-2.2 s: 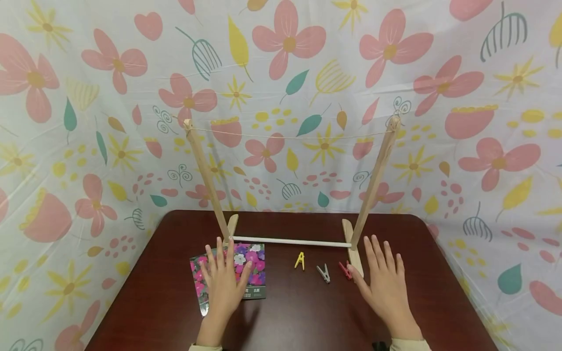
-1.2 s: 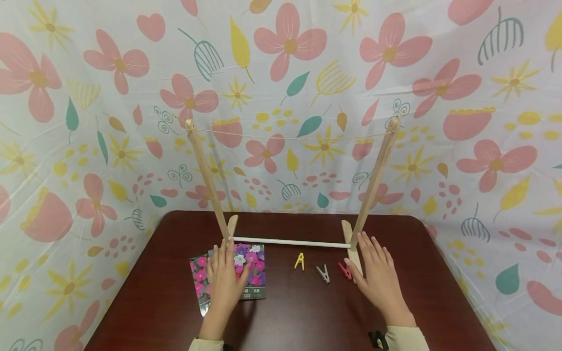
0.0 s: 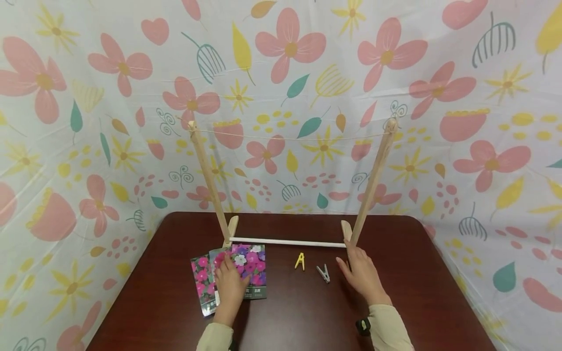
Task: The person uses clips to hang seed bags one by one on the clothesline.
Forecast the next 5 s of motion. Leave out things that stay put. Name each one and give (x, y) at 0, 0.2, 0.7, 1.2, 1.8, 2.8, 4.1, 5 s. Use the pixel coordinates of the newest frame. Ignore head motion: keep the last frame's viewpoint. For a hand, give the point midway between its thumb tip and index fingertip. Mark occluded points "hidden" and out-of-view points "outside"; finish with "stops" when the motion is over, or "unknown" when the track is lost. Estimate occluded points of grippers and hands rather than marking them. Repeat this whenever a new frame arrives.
red clothespin: hidden hidden hidden hidden hidden hidden (343, 243) (330, 230)
left hand: (247, 266) (247, 268) (250, 270) (251, 272) (248, 271) (241, 268) (241, 266) (241, 256)
right hand: (350, 250) (349, 253) (350, 262) (350, 266) (348, 266) (350, 257) (349, 245) (337, 233)

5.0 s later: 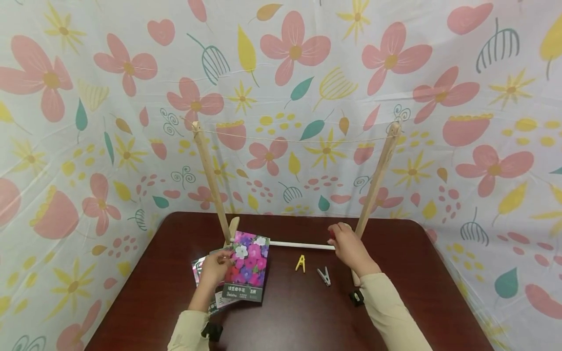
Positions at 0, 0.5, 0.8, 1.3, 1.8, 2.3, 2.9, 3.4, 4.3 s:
purple petunia seed packet: (248, 267) (245, 261) (245, 257) (242, 248) (239, 238) (236, 229) (235, 217) (234, 206) (235, 187)
red clothespin: (332, 232) (323, 225) (317, 222) (307, 213) (298, 204) (291, 194) (284, 177) (274, 160) (248, 128)
left hand: (242, 257) (240, 253) (238, 248) (235, 242) (231, 231) (228, 222) (225, 210) (224, 201) (225, 184)
right hand: (338, 236) (327, 228) (321, 225) (312, 217) (304, 206) (298, 196) (289, 178) (280, 165) (254, 132)

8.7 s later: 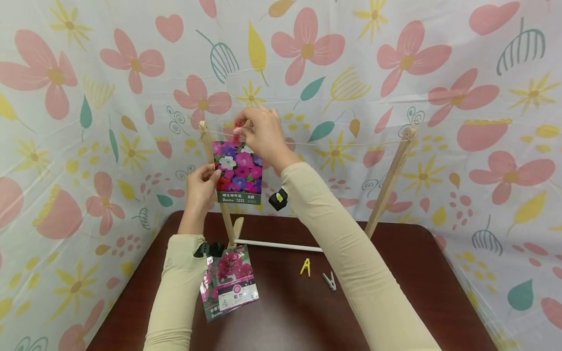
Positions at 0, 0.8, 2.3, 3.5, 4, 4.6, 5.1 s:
left hand: (228, 169) (226, 167) (222, 180) (225, 222) (227, 239) (230, 253) (234, 265)
right hand: (243, 127) (241, 133) (272, 152) (343, 208) (361, 227) (357, 242) (349, 251)

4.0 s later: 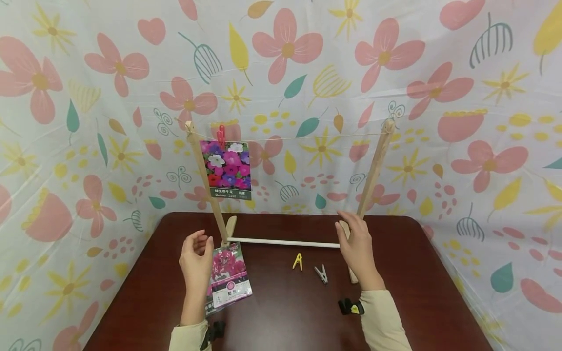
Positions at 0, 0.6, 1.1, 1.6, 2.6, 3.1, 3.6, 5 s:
left hand: (216, 236) (221, 250) (225, 262) (227, 271) (229, 276) (229, 277) (224, 275) (223, 273)
right hand: (346, 219) (344, 235) (338, 244) (335, 252) (329, 263) (325, 266) stops

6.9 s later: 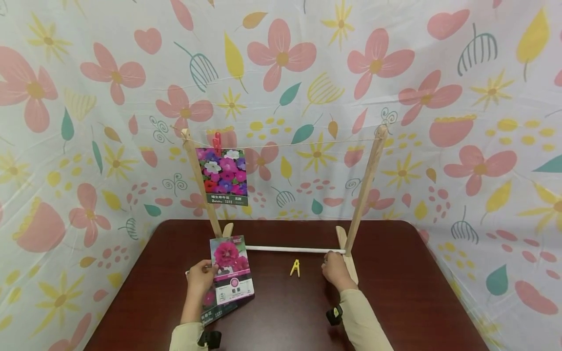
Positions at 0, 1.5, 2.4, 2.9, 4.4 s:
pink hollyhock seed packet: (232, 268) (237, 263) (240, 256) (242, 250) (252, 231)
gray clothespin: hidden (327, 250) (327, 241) (327, 235) (326, 213)
left hand: (223, 264) (229, 259) (233, 251) (235, 246) (245, 228)
right hand: (333, 261) (333, 252) (332, 243) (331, 235) (329, 214)

